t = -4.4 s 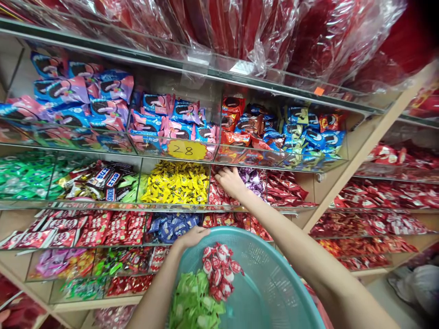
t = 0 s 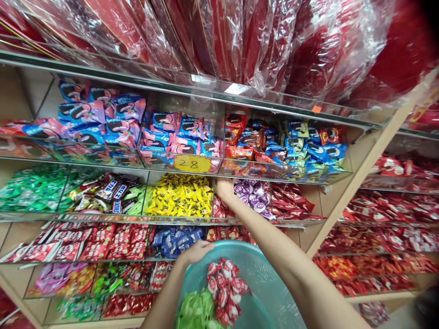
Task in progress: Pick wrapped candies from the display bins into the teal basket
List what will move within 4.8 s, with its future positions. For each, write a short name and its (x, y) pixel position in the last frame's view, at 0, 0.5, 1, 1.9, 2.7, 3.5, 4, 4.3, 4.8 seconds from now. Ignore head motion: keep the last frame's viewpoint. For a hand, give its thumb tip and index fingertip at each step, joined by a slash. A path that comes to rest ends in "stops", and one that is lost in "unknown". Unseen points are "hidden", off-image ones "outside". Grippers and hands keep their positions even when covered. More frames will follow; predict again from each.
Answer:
teal plastic basket: (244, 294) hidden hidden (250, 315) (248, 306) (247, 295) (247, 295) (247, 298) (250, 310)
red and white wrapped candy: hidden (219, 186) (226, 224) (225, 263) hidden hidden hidden hidden hidden
red and white wrapped candy: hidden hidden hidden hidden hidden hidden hidden (224, 200) (228, 258)
right hand: (218, 180)/(215, 177) (221, 188)/(219, 179) (229, 232)/(224, 218) (228, 269)/(221, 257) (224, 268)/(221, 256) (225, 199)/(225, 200) (224, 200)/(225, 200) (223, 202)/(227, 200) (229, 264)/(227, 255)

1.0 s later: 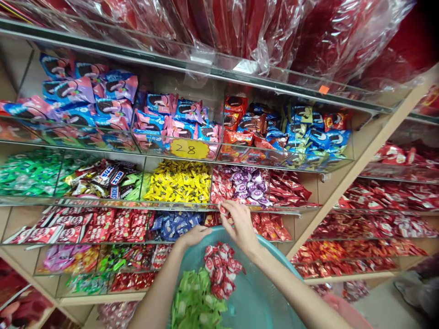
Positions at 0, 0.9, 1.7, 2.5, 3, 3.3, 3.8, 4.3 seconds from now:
teal plastic basket: hidden (244, 291) (242, 283) (241, 274) (241, 274) (241, 277) (243, 287) (241, 289)
red and white wrapped candy: (223, 209) (221, 246) hidden hidden hidden hidden hidden hidden
red and white wrapped candy: hidden hidden hidden hidden hidden (221, 187) (224, 241) (216, 262)
right hand: (225, 217)/(220, 204) (224, 251)/(218, 240) (220, 251)/(218, 240) (222, 187)/(222, 188) (221, 187)/(223, 187) (220, 189)/(225, 187) (225, 246)/(224, 239) (220, 269)/(216, 261)

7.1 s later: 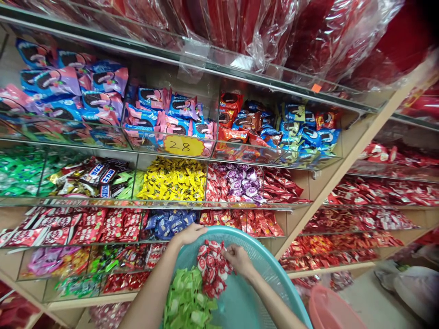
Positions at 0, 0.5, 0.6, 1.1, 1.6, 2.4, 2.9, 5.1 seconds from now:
teal plastic basket: (235, 286) (236, 281) (236, 282) (237, 280) (237, 280) (237, 284) (236, 288) (237, 271)
red and white wrapped candy: hidden hidden hidden hidden hidden (211, 184) (222, 216) hidden
right hand: (223, 250)/(228, 257) (226, 227)/(229, 229) (221, 210)/(222, 211) (209, 182)/(212, 180) (208, 183)/(213, 179) (210, 184)/(213, 180) (224, 215)/(225, 215) (221, 204)/(222, 207)

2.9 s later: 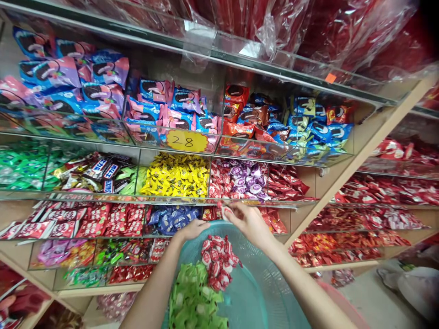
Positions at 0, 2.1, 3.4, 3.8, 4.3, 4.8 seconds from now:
teal plastic basket: (239, 283) (240, 267) (243, 268) (242, 266) (243, 280) (244, 279)
red and white wrapped candy: hidden hidden (214, 181) (223, 181) (242, 250) (245, 250)
right hand: (228, 212)/(228, 211) (225, 200)/(226, 204) (211, 189)/(211, 182) (221, 183)/(224, 176) (241, 246)/(243, 249) (246, 256)/(246, 253)

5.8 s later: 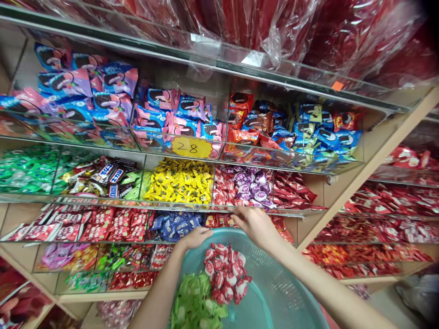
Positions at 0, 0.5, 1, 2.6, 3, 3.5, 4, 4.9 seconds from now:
teal plastic basket: (250, 289) (249, 284) (249, 287) (247, 292) (246, 291) (244, 288) (244, 282) (244, 274)
right hand: (235, 216)/(237, 217) (215, 201)/(216, 192) (214, 201)/(214, 191) (240, 274)/(242, 274) (241, 273)/(245, 280) (242, 273)/(246, 282) (243, 268)/(249, 278) (230, 198)/(233, 197)

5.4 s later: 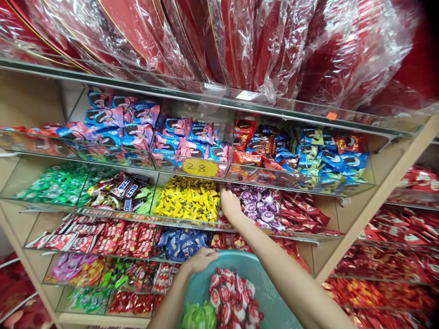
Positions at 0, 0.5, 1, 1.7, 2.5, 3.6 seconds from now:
teal plastic basket: (250, 299) (251, 301) (252, 302) (255, 312) (258, 324) (256, 322)
red and white wrapped candy: hidden hidden (223, 197) (241, 266) (257, 285) (248, 289)
right hand: (226, 195)/(222, 192) (224, 196)/(222, 193) (224, 199)/(226, 196) (244, 270)/(243, 267) (259, 286)/(262, 288) (249, 288)/(254, 284)

